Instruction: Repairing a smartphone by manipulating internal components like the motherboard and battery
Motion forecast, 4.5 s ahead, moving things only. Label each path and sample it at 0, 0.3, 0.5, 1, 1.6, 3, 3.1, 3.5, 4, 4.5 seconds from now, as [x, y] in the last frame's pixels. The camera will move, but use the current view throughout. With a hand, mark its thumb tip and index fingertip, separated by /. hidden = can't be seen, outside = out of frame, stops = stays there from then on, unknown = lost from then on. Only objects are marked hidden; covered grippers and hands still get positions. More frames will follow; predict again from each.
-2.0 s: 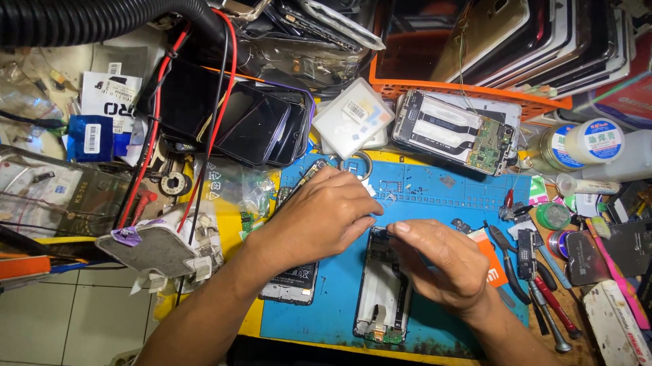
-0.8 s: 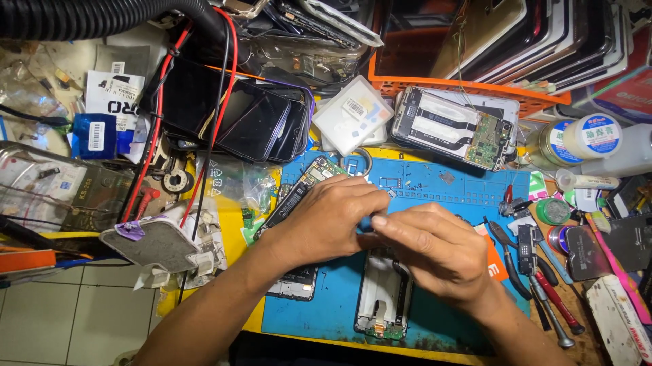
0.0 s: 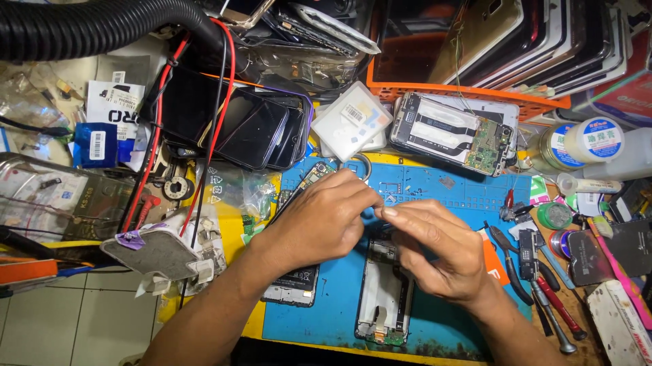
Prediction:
dark brown precision screwdriver: hidden hidden hidden hidden hidden [413, 231] [394, 240] hidden hidden hidden
left hand: [349, 213]/[376, 210] [350, 218]/[373, 207] [363, 219]/[373, 213] [361, 234]/[360, 221] [362, 234]/[357, 227] [378, 200]/[377, 195] [377, 202]/[374, 194] [364, 205]/[378, 200] [355, 215]/[379, 213] [379, 254]/[379, 244]
right hand: [404, 237]/[388, 214] [401, 240]/[389, 218] [395, 238]/[393, 222] [402, 237]/[393, 214] [395, 238]/[397, 218] [425, 240]/[431, 219] [405, 259]/[407, 230] [400, 250]/[402, 228] [391, 254]/[392, 233] [391, 264]/[380, 243]

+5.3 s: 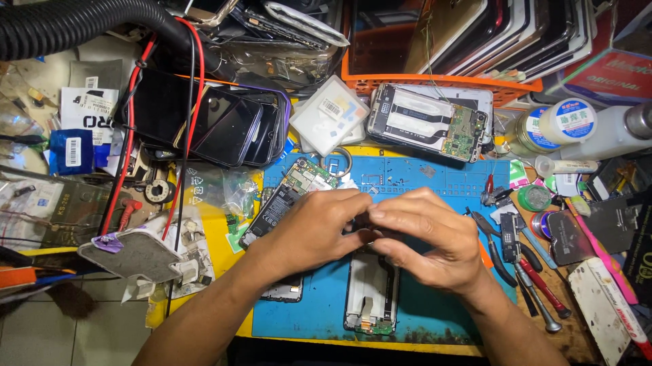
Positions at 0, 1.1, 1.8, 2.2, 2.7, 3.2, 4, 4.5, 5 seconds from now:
dark brown precision screwdriver: hidden hidden hidden hidden hidden [377, 226] [442, 208] hidden hidden
left hand: [370, 232]/[370, 221] [352, 236]/[374, 216] [359, 239]/[350, 227] [346, 212]/[360, 208] [346, 217]/[358, 210] [344, 235]/[357, 218] [396, 180]/[393, 173] [340, 235]/[365, 222] [354, 237]/[365, 198]
right hand: [373, 241]/[370, 218] [377, 243]/[362, 224] [362, 251]/[364, 224] [367, 245]/[367, 220] [385, 238]/[376, 212] [392, 234]/[394, 211] [436, 209]/[426, 188] [377, 277]/[382, 223] [384, 263]/[388, 226]

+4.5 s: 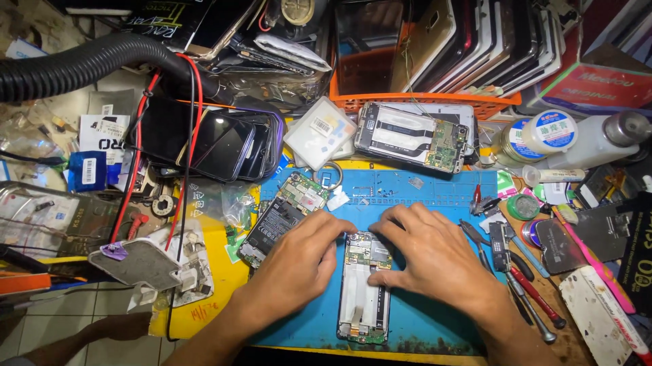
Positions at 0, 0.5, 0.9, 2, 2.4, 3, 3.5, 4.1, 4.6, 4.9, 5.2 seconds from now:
opened smartphone with green motherboard and empty battery bay: [366, 288] [367, 289] [372, 289] [364, 227] [371, 231] [376, 231] [341, 256] [344, 271] [339, 255] [339, 243] [335, 241]
black motherboard cover frame: [368, 248] [368, 248] [383, 263] hidden hidden hidden [370, 214] [384, 226] [427, 199] [446, 202] [457, 203]
left hand: [331, 244]/[354, 231] [344, 246]/[355, 209] [349, 305]/[382, 210] [373, 250]/[365, 183] [389, 257]/[366, 190] [393, 249]/[370, 191] [342, 210]/[398, 208] [368, 218]/[388, 269] [341, 190]/[400, 204] [334, 178]/[388, 189] [356, 208]/[380, 192]
right hand: [370, 286]/[374, 232] [378, 272]/[381, 236] [394, 270]/[384, 250] [389, 256]/[374, 220] [398, 260]/[383, 229] [417, 246]/[392, 225] [394, 227]/[404, 192] [374, 241]/[380, 212] [427, 214]/[420, 191] [434, 208]/[444, 191] [489, 193]/[484, 176]

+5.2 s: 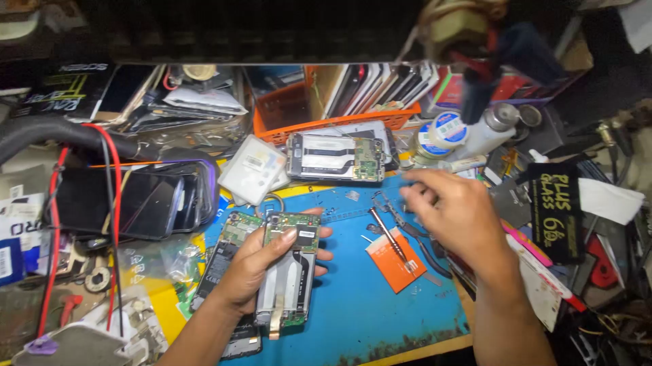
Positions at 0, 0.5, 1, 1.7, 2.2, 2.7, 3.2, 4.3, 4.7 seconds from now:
opened smartphone with green motherboard and empty battery bay: [286, 269] [299, 282] [306, 291] [304, 291] [306, 287] [300, 275] [300, 259] [288, 257] [286, 257]
dark brown precision screwdriver: [389, 239] [389, 239] [389, 239] [389, 239] [389, 239] [389, 239] [374, 229] [337, 215] [336, 216]
pink toothbrush: [525, 242] [505, 222] [390, 268] [369, 258] [336, 279] [508, 214] [505, 225] stops
left hand: [296, 234]/[318, 213] [315, 256]/[336, 230] [324, 285]/[348, 238] [329, 280]/[347, 245] [292, 229]/[344, 232] [277, 213]/[335, 214] [273, 203]/[327, 204] [256, 206]/[310, 199] [256, 207]/[314, 212]
right hand: [409, 193]/[402, 179] [511, 231]/[506, 214] [407, 275]/[401, 257] [387, 260]/[378, 250] [348, 285]/[343, 272] [513, 219]/[511, 202] [382, 232]/[380, 217] [350, 224]/[377, 194] [344, 227]/[369, 201]

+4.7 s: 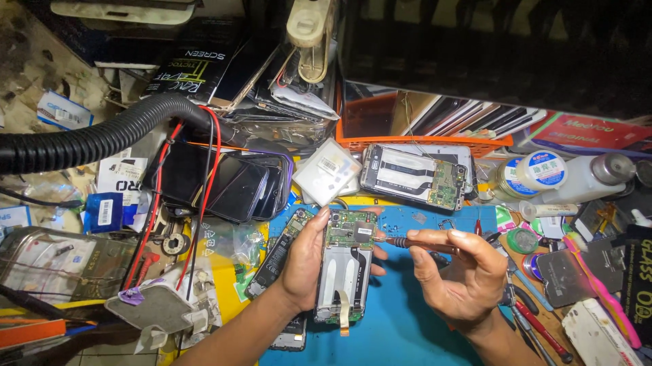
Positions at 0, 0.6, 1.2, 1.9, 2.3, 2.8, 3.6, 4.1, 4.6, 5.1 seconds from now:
dark brown precision screwdriver: [423, 244] [405, 242] [395, 245] [408, 253] [408, 256] [405, 254] [403, 256] [424, 245] [430, 259] [401, 279]
left hand: [326, 211]/[381, 229] [332, 219]/[368, 208] [349, 228]/[371, 208] [343, 220]/[373, 214] [345, 223]/[374, 216] [344, 223]/[375, 217] [337, 218]/[376, 236] [323, 212]/[371, 219] [326, 211]/[380, 226] [347, 233]/[373, 236]
right hand: [416, 253]/[454, 234] [405, 248]/[418, 252] [399, 249]/[400, 243] [391, 257]/[410, 252] [386, 266]/[404, 249] [395, 256]/[405, 251] [396, 257]/[404, 253] [425, 252]/[421, 231] [428, 260]/[416, 231] [400, 290]/[405, 277]

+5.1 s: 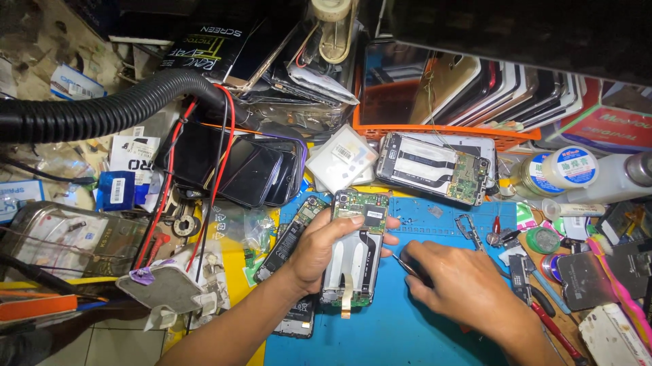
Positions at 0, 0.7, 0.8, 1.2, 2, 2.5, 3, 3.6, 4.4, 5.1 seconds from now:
opened smartphone with green motherboard and empty battery bay: [354, 249] [368, 265] [369, 264] [371, 268] [353, 246] [368, 263] stops
dark brown precision screwdriver: [414, 269] [399, 323] [399, 323] [399, 323] [419, 281] hidden hidden hidden hidden hidden
orange phone battery: [483, 304] [483, 304] [483, 304] [483, 304] [483, 304] [483, 304] [483, 304] [477, 299] [446, 308] [437, 308]
thin metal pry blade: hidden hidden hidden [509, 322] hidden hidden hidden hidden hidden [450, 249]
left hand: [361, 219]/[387, 224] [355, 219]/[363, 209] [356, 219]/[363, 209] [372, 221]/[389, 253] [369, 223]/[386, 216] [389, 254]/[402, 219] [381, 245]/[394, 226] [381, 244]/[390, 223] [383, 248]/[396, 230] [386, 251]/[397, 233]
right hand: [411, 280]/[417, 267] [384, 249]/[390, 247] [385, 248]/[389, 246] [386, 254]/[394, 258] [421, 290]/[430, 283] [435, 259]/[449, 229] [412, 242]/[415, 235] [446, 276]/[455, 267] [418, 289]/[410, 272] [456, 256]/[449, 251]

